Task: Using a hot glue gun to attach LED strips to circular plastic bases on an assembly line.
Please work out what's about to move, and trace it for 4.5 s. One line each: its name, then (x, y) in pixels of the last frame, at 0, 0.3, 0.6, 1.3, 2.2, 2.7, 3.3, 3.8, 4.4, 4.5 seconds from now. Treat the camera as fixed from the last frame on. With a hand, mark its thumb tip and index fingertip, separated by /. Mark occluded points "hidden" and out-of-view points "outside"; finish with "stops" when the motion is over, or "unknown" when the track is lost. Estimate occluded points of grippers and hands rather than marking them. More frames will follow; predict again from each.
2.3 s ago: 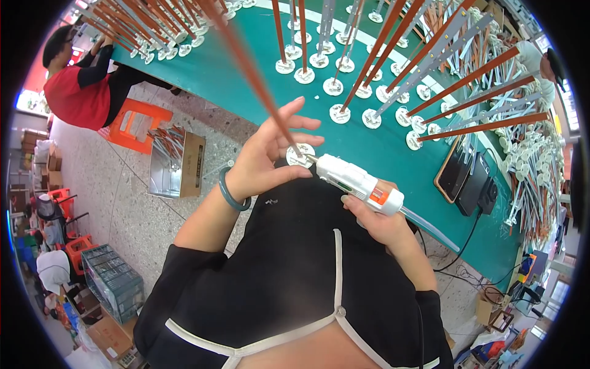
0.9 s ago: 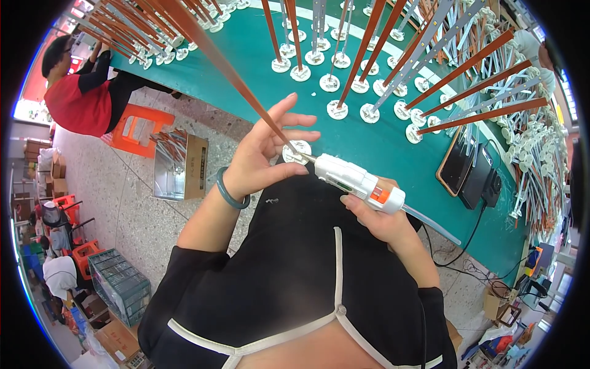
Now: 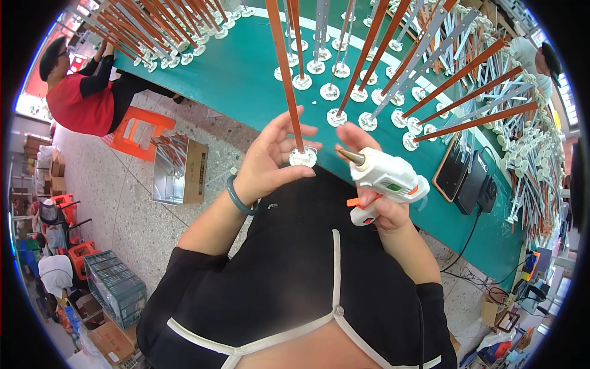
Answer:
white hot glue gun: (383, 175) (393, 167) (415, 183) (413, 184) (413, 181) (413, 182) (413, 184) (416, 188) (413, 195) (412, 192)
orange-backed LED strip on round white base: (287, 83) (214, 55) (215, 21) outside stops
left hand: (312, 174)/(298, 109) (284, 141)/(266, 91) (253, 61)/(233, 39) (276, 52)/(263, 21) (281, 51)/(269, 22) (277, 62)/(284, 53) (239, 23)/(245, 19) (206, 109)/(203, 92) (153, 179)/(148, 181) (158, 195)/(152, 196)
right hand: (385, 199)/(353, 180) (401, 190)/(376, 191) (418, 203)/(400, 200) (415, 200)/(397, 199) (413, 200)/(397, 196) (409, 201)/(396, 195) (409, 201)/(395, 197) (413, 207)/(398, 202) stops

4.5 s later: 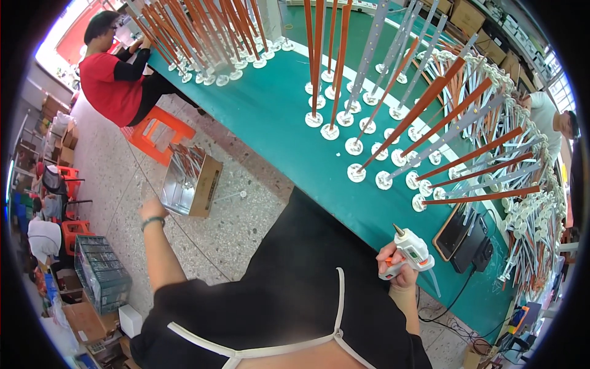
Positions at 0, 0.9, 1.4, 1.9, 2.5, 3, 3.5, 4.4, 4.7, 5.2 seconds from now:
white hot glue gun: (412, 250) (416, 248) (413, 240) (390, 242) (375, 233) stops
orange-backed LED strip on round white base: (249, 31) (248, 38) (328, 150) (381, 175) (402, 178) (393, 175) (384, 173) (361, 167) (365, 169) (375, 171)
left hand: (166, 206)/(159, 204) (261, 71)/(256, 72) (334, 201)/(335, 197) (350, 197)/(351, 193) (354, 198)/(352, 194) unknown
right hand: (407, 266)/(395, 260) (408, 264)/(397, 258) (407, 254)/(394, 246) (382, 260)/(384, 239) (369, 246)/(370, 239) (366, 243)/(369, 237) (365, 242)/(372, 244) stops

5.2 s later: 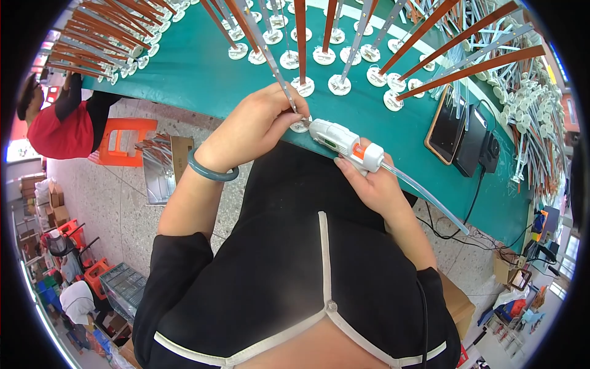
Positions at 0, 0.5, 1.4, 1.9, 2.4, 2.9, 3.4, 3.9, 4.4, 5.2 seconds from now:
white hot glue gun: (346, 144) (345, 145) (347, 148) (352, 144) (351, 146) (351, 147) (348, 149) (374, 148) (362, 148) (422, 147)
orange-backed LED strip on round white base: (268, 57) (264, 56) (257, 53) (247, 52) (242, 57) (249, 56) (259, 57) (243, 53) (218, 53) (171, 11)
right hand: (338, 162)/(349, 158) (339, 164)/(349, 159) (342, 168)/(349, 161) (346, 164)/(348, 156) (345, 165)/(350, 158) (343, 167)/(352, 162) (343, 169)/(351, 164) (365, 166)/(361, 150) (395, 167)/(343, 174) (433, 163)/(405, 159)

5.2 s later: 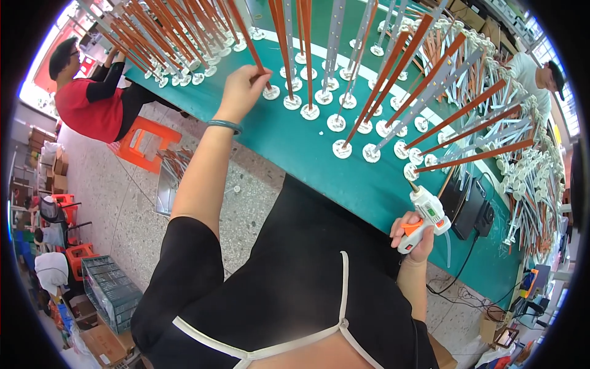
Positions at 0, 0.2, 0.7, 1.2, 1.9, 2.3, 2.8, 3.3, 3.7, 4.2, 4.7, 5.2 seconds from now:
orange-backed LED strip on round white base: (308, 54) (308, 54) (308, 54) (308, 54) (308, 54) (308, 54) (308, 54) (222, 99) (198, 91) (256, 58) (320, 58) (315, 55)
left hand: (266, 75)/(268, 72) (270, 80)/(271, 75) (292, 123)/(299, 119) (158, 179)/(154, 178) (290, 139)/(290, 119) (212, 179)/(209, 175) (298, 136)/(298, 113) (290, 133)/(283, 111) (245, 94)/(253, 82) (285, 106)/(293, 99) (325, 106)/(327, 98) (331, 111)/(325, 95)
right hand: (435, 226)/(413, 221) (435, 225)/(412, 220) (434, 224)/(411, 219) (430, 224)/(408, 218) (429, 222)/(410, 218) (423, 224)/(405, 217) (428, 225)/(413, 217) unknown

